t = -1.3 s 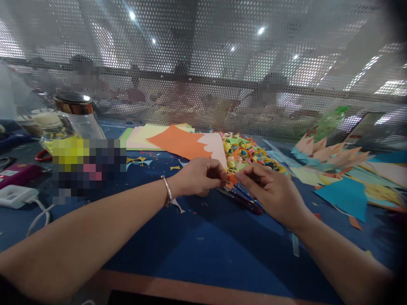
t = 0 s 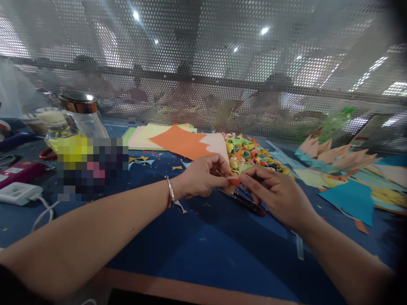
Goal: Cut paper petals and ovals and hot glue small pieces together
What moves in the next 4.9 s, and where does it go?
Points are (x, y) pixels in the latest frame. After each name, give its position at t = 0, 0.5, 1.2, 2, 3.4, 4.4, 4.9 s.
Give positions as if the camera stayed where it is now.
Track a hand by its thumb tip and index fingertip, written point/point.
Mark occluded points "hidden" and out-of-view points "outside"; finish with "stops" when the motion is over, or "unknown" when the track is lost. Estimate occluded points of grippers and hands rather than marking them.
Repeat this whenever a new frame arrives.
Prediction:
small orange and pale pink paper petal piece: (232, 184) (232, 185) (233, 186) (234, 178) (230, 178) stops
left hand: (233, 185)/(226, 173) (234, 188)/(226, 175) (238, 188)/(228, 175) (237, 175)/(221, 168) (232, 180)/(223, 171) (235, 173)/(229, 171) (233, 175)/(228, 173)
right hand: (238, 176)/(240, 187) (239, 176)/(241, 190) (239, 180)/(238, 189) (239, 178)/(238, 183) (236, 181)/(233, 183) stops

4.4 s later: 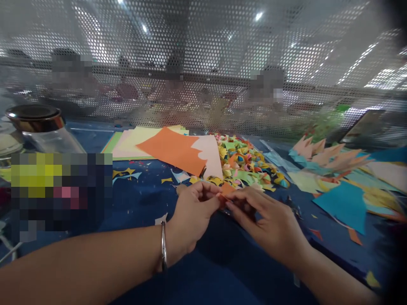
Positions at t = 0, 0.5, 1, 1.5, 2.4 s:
left hand: (227, 195)/(221, 192) (225, 196)/(220, 194) (227, 200)/(223, 197) (230, 196)/(223, 195) (235, 199)/(228, 191)
right hand: (231, 202)/(226, 201) (230, 199)/(227, 203) (233, 201)/(228, 204) (233, 200)/(231, 199) (240, 196)/(238, 198)

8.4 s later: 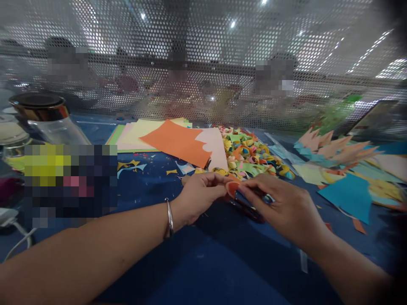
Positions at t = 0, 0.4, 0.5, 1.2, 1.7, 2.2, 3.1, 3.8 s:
left hand: (238, 193)/(236, 187) (237, 190)/(233, 193) (235, 190)/(231, 193) (239, 182)/(240, 190) (235, 180)/(233, 190) (237, 189)/(234, 185) (234, 190)/(231, 177) (229, 184)/(231, 180)
right hand: (243, 188)/(241, 193) (244, 188)/(240, 194) (242, 189)/(238, 195) (238, 193)/(237, 198) (237, 195)/(235, 196) (241, 193)/(237, 196) (239, 192)/(235, 196) (237, 194)/(235, 195)

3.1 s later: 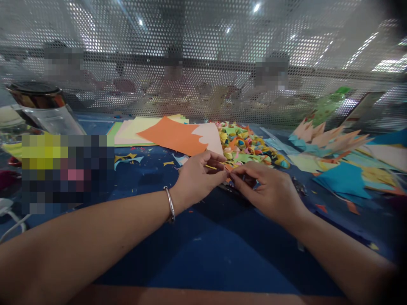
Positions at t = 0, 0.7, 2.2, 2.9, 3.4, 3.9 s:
small orange and pale pink paper petal piece: (228, 170) (225, 173) (234, 177) (238, 185) (243, 196) (248, 196)
left hand: (228, 174)/(225, 162) (224, 168)/(225, 165) (233, 174)/(230, 177) (234, 184)/(231, 185) (241, 193)/(236, 188) (244, 197)/(237, 187)

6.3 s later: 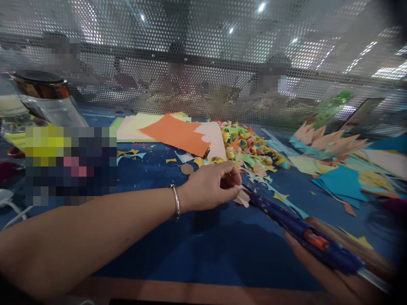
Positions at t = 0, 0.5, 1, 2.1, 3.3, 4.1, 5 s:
small orange and pale pink paper petal piece: (242, 198) (245, 198) (243, 187) (250, 187) (238, 195) (231, 198) (231, 198)
dark blue hot glue gun: hidden hidden (323, 200) hidden (332, 205) stops
dark thread snips: (254, 200) (254, 200) (254, 200) (254, 200) (254, 200) (244, 192) (253, 189)
orange paper scrap: hidden hidden hidden hidden (229, 172) (229, 172) (227, 163)
wooden toothpick: hidden hidden hidden hidden (222, 157) (200, 180) hidden
left hand: (241, 192)/(237, 188) (242, 194)/(239, 187) (241, 187)/(236, 183) (251, 188)/(241, 183) (223, 158)/(221, 155) (201, 159)/(207, 160) (236, 171)/(237, 167)

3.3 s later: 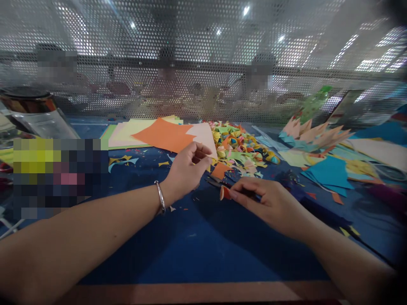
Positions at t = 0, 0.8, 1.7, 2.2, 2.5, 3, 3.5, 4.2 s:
dark thread snips: (230, 187) (233, 190) (242, 186) (259, 173) (248, 168) (248, 171) (249, 173) (247, 176)
orange paper scrap: (219, 171) (219, 171) (216, 163) (214, 159) (218, 164) (222, 156) (225, 161) (226, 164)
wooden toothpick: (211, 158) (193, 182) hidden hidden hidden hidden hidden hidden
left hand: (211, 159)/(209, 156) (192, 161)/(198, 162) (227, 170)/(228, 166) (220, 151)/(214, 150) (221, 154)/(214, 158) (224, 158)/(215, 153) (230, 166)/(229, 159) (234, 169)/(232, 163)
right hand: (230, 191)/(229, 201) (234, 193)/(234, 194) (242, 187)/(243, 191) (255, 171)/(259, 183) (244, 171)/(248, 172) (245, 177)/(248, 174) (246, 177)/(247, 179) (246, 180)/(247, 182)

